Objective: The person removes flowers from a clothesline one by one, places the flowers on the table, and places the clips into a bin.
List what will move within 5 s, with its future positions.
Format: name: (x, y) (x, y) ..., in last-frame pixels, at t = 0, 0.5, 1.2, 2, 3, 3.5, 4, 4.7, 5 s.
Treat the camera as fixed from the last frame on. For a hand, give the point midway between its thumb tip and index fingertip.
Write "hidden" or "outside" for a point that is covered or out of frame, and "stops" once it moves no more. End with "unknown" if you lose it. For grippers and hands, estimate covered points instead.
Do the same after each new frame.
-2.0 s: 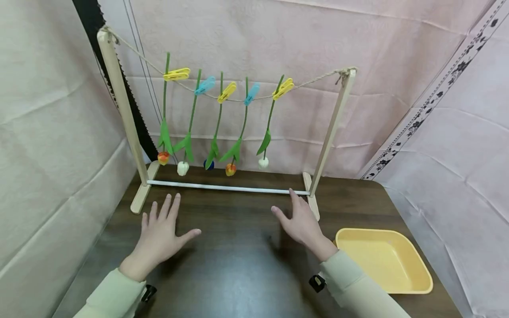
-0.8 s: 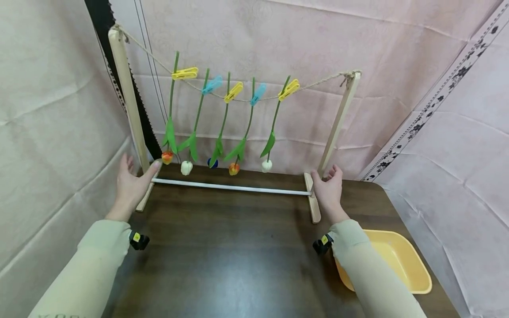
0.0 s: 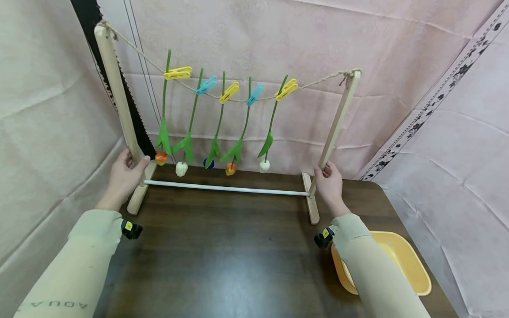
wooden clothesline rack: (227, 188) (227, 188) (225, 188) (224, 195) (222, 201) (222, 201) (221, 201) stops
white tulip: (270, 132) (270, 131) (270, 133) (270, 139) (269, 146) stops
orange tulip: (242, 137) (242, 137) (243, 138) (241, 145) (239, 151) (239, 149) (238, 152) stops
blue tulip: (217, 133) (217, 133) (217, 134) (215, 140) (212, 145) stops
yellow clothespin: (286, 89) (286, 90) (287, 91) (287, 97) (288, 103) stops
blue clothespin: (254, 95) (254, 95) (256, 96) (253, 102) (252, 107) stops
yellow clothespin: (229, 92) (229, 93) (230, 94) (227, 100) (224, 105) stops
left hand: (137, 150) (133, 151) (130, 148) (126, 154) (119, 160) stops
right hand: (317, 163) (318, 163) (319, 165) (321, 172) (323, 180) stops

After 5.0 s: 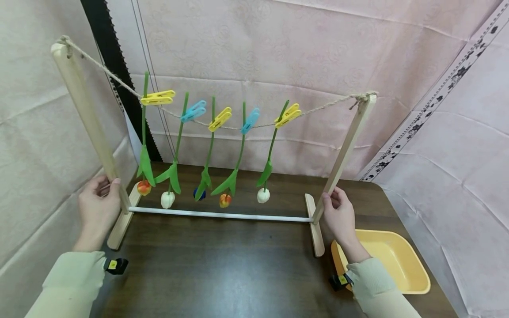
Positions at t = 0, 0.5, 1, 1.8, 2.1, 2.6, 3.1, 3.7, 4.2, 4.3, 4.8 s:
white tulip: (269, 159) (268, 155) (268, 159) (268, 159) (268, 159) (269, 155) (273, 159) (273, 163) (273, 166) (272, 167) (271, 174)
yellow clothespin: (288, 115) (287, 114) (289, 114) (289, 114) (289, 114) (288, 115) (287, 117) (288, 120) (289, 121) (290, 121) (299, 116)
left hand: (113, 177) (113, 178) (106, 164) (242, 173) (264, 162) (271, 144) (275, 140) (275, 145) (275, 149) (275, 150) (275, 158)
right hand: (325, 190) (325, 191) (327, 193) (311, 136) (299, 119) (294, 105) (293, 108) (294, 115) (296, 114) (297, 113) (310, 111)

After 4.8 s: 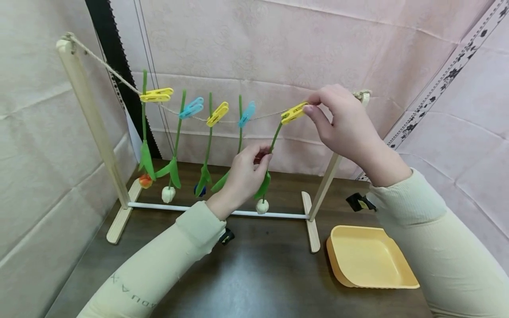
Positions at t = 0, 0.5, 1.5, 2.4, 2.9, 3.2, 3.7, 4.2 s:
white tulip: (267, 170) (256, 179) (223, 222) (202, 252) (187, 261) stops
yellow clothespin: (293, 113) (305, 130) (326, 199) (347, 241) (347, 248) stops
left hand: (271, 154) (263, 168) (239, 222) (216, 250) (217, 257) stops
right hand: (305, 108) (317, 123) (329, 203) (351, 243) (352, 254) stops

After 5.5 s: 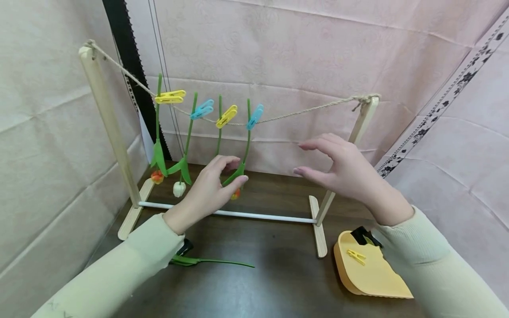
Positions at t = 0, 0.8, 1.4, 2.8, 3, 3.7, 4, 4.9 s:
orange tulip: (244, 163) (245, 161) (249, 167) (246, 169) (246, 172) (234, 188) (230, 200) (211, 239)
blue clothespin: (255, 117) (255, 117) (255, 121) (254, 126) (258, 122) (282, 147) (286, 162) (316, 204)
left hand: (241, 171) (248, 153) (250, 154) (248, 161) (246, 165) (238, 188) (238, 200) (228, 240)
right hand: (296, 160) (261, 112) (257, 111) (260, 119) (265, 115) (285, 147) (288, 160) (322, 205)

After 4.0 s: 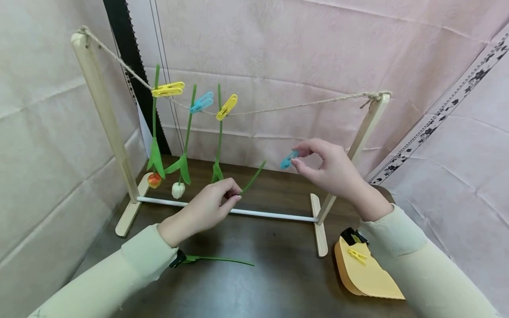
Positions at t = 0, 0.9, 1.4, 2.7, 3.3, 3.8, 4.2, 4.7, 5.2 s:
orange tulip: (230, 199) (211, 238) (198, 255) (191, 258) (182, 262) stops
blue clothespin: (289, 160) (319, 203) (347, 230) (358, 248) stops
left hand: (238, 199) (228, 239) (226, 253) (220, 268) (212, 267) (210, 267) (212, 245) (215, 189) (215, 162)
right hand: (292, 159) (325, 205) (351, 233) (364, 254) (363, 255) (364, 253) (353, 241) (322, 200) (297, 158)

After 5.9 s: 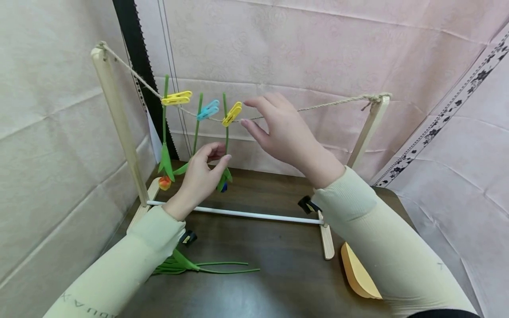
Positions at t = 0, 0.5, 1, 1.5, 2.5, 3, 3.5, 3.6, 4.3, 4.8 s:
blue tulip: (227, 157) (227, 162) (227, 163) (226, 167) (221, 179) (221, 183) (221, 198) (222, 202) (212, 240) (206, 253)
yellow clothespin: (232, 114) (232, 119) (232, 125) (231, 125) (251, 130) (268, 134) (283, 177) (286, 184) (331, 218) (368, 247)
left hand: (226, 153) (226, 153) (227, 154) (226, 158) (222, 172) (223, 177) (231, 195) (232, 200) (225, 241) (220, 255)
right hand: (242, 113) (235, 112) (236, 120) (236, 121) (262, 126) (279, 134) (285, 178) (288, 184) (336, 222) (370, 249)

